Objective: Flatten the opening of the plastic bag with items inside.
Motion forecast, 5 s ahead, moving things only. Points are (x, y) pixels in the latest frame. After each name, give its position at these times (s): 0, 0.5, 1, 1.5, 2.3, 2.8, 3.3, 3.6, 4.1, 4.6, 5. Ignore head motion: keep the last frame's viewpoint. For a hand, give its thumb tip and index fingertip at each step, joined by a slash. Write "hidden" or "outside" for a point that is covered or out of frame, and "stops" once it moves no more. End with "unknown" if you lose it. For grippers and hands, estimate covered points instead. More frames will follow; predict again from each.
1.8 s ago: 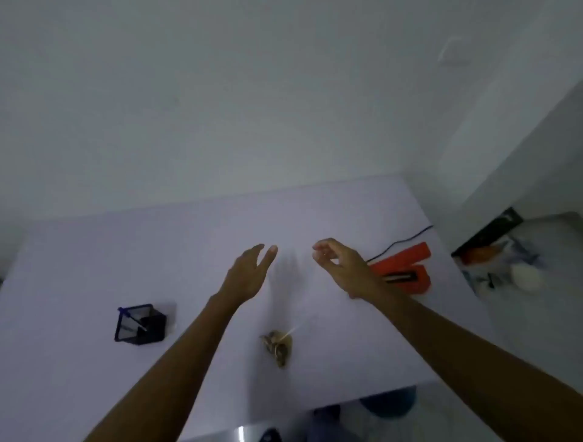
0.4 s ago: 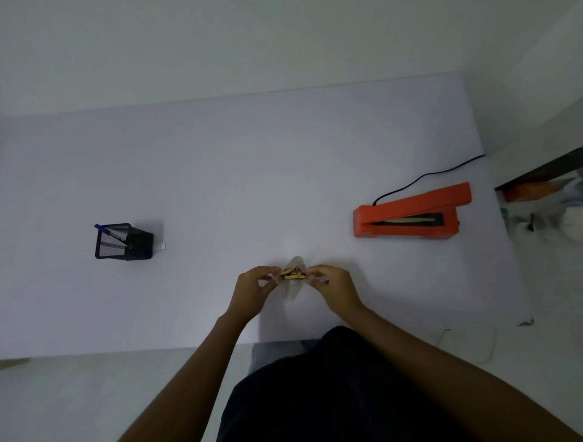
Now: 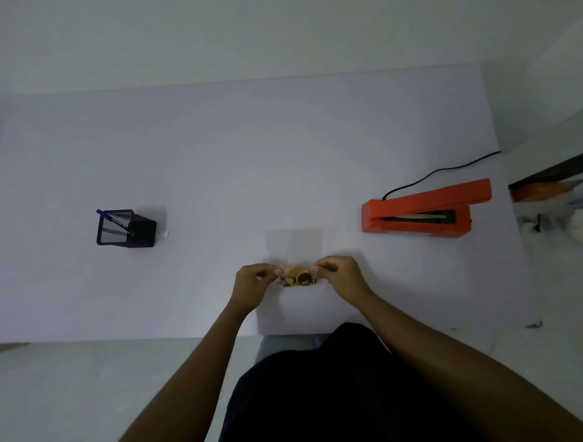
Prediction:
clear plastic bag with small tan items: (296, 267) (298, 266) (298, 268) (298, 264) (307, 248) (303, 251) (301, 256) (302, 247) (302, 243) (301, 257) (307, 244)
left hand: (278, 273)/(281, 272) (280, 268)/(282, 267) (281, 265)/(282, 269) (282, 262)/(271, 259) (324, 291)/(314, 254) (326, 299)/(313, 257) (327, 302)/(313, 257) (328, 301)/(315, 254) (327, 301)/(316, 254) stops
right hand: (315, 271)/(315, 269) (313, 271)/(313, 271) (315, 270)/(313, 274) (314, 267)/(316, 279) (329, 239)/(319, 252) (325, 215)/(315, 224) (310, 224)/(300, 234) (319, 207)/(308, 214) (303, 202)/(294, 213) (313, 232)/(302, 243) (322, 215)/(317, 214)

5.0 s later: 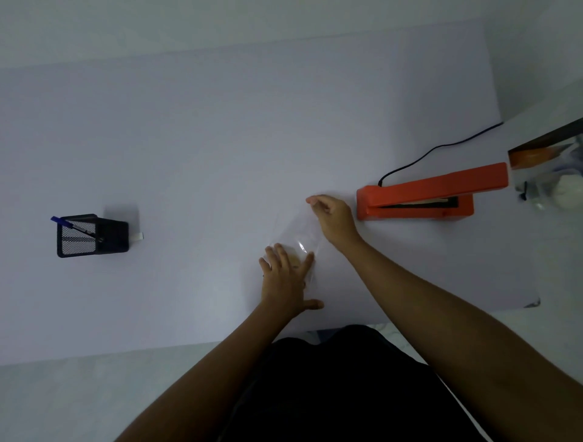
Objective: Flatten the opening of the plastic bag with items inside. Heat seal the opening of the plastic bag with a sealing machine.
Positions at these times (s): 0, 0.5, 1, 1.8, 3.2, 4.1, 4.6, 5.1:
clear plastic bag with small tan items: (300, 242) (294, 246) (286, 268) (371, 262) (417, 244) stops
orange heat sealer: (422, 197) (422, 197) (422, 197) (422, 197) (422, 197) (422, 197) (422, 197) (474, 201)
left hand: (325, 303)/(310, 248) (325, 304)/(309, 250) (283, 244)/(268, 223) (360, 241)/(364, 248) (396, 210)/(393, 217) (393, 209)/(390, 215) (395, 209)/(393, 217) (397, 208)/(395, 216)
right hand: (314, 206)/(308, 204) (302, 242)/(306, 235) (299, 246)/(299, 245) (393, 246)/(386, 251) (439, 216)/(432, 224) (440, 212)/(433, 222) (450, 213)/(440, 227) (515, 161)/(521, 184)

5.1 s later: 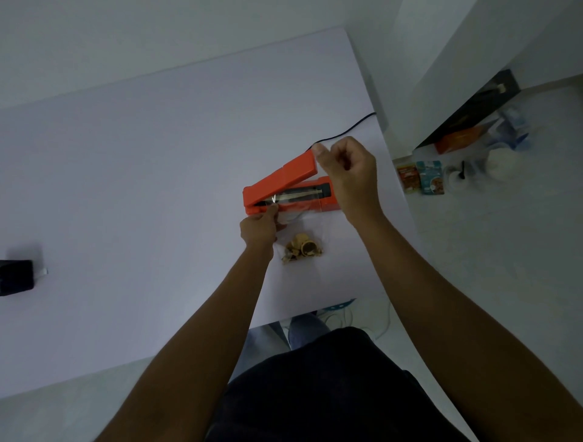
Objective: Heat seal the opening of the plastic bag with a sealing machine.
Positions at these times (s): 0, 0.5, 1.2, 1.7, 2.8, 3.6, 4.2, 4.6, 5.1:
clear plastic bag with small tan items: (301, 235) (300, 236) (300, 237) (300, 238) (301, 237) (300, 237) (297, 231) (302, 221) (307, 216)
left hand: (275, 205)/(275, 214) (274, 204)/(275, 214) (274, 207)/(277, 216) (274, 208)/(275, 217) (274, 207)/(275, 216) (274, 205)/(274, 213) (269, 209)/(271, 206) (287, 193)/(289, 192) (283, 210)/(291, 210)
right hand: (317, 147)/(332, 167) (335, 171)/(346, 185) (338, 183)/(347, 193) (337, 181)/(347, 194) (338, 182)/(342, 191) (294, 162)/(289, 153) (339, 207)/(338, 187) (338, 213)/(339, 186) (338, 218)/(333, 203)

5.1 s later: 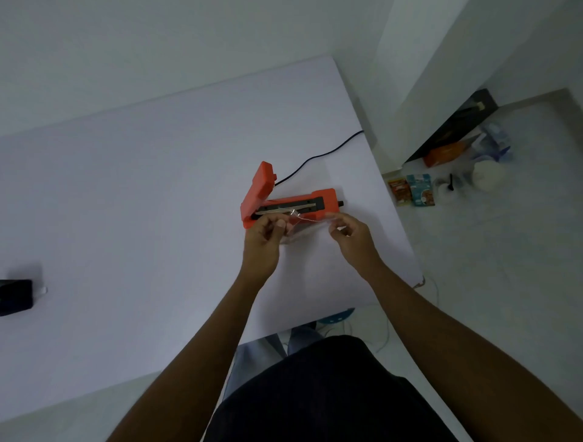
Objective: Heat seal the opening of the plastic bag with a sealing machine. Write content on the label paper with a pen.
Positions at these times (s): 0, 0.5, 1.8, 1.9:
clear plastic bag with small tan items: (302, 228) (228, 265) (132, 270) (132, 270)
left hand: (279, 222)/(286, 222) (209, 252)/(220, 250) (98, 272)/(97, 264) (67, 276)/(68, 270)
right hand: (332, 229)/(327, 216) (258, 255)/(256, 239) (155, 246)/(162, 237) (141, 244)/(145, 239)

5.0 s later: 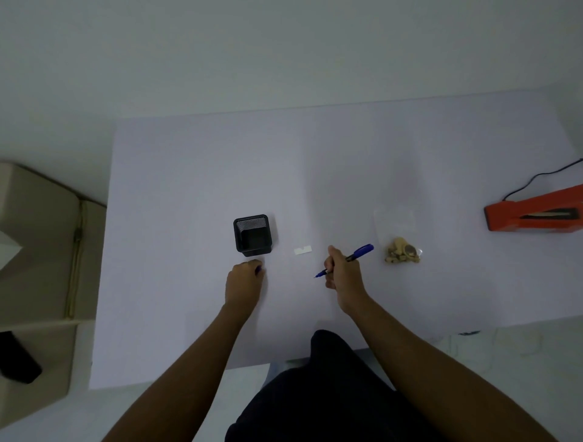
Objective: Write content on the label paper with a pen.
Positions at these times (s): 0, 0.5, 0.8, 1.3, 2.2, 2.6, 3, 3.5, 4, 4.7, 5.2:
blue pen: (346, 260) (347, 260) (350, 259) (345, 250) (315, 264) (316, 270) (329, 249) (321, 253) (319, 254) (319, 255) (315, 251)
left hand: (259, 271)/(258, 275) (256, 273)/(255, 267) (279, 269)/(274, 265) (296, 255)/(296, 253) (294, 254)/(294, 255) (299, 259)/(298, 255) (295, 257)/(297, 263) (294, 259)/(295, 265) (293, 256)/(294, 263) stops
right hand: (330, 251)/(332, 269) (331, 250)/(333, 269) (334, 247)/(335, 267) (335, 235)/(320, 248) (316, 261)/(304, 246) (319, 259)/(307, 254) (308, 234)/(310, 241) (306, 239)/(305, 256) (304, 247)/(305, 262) stops

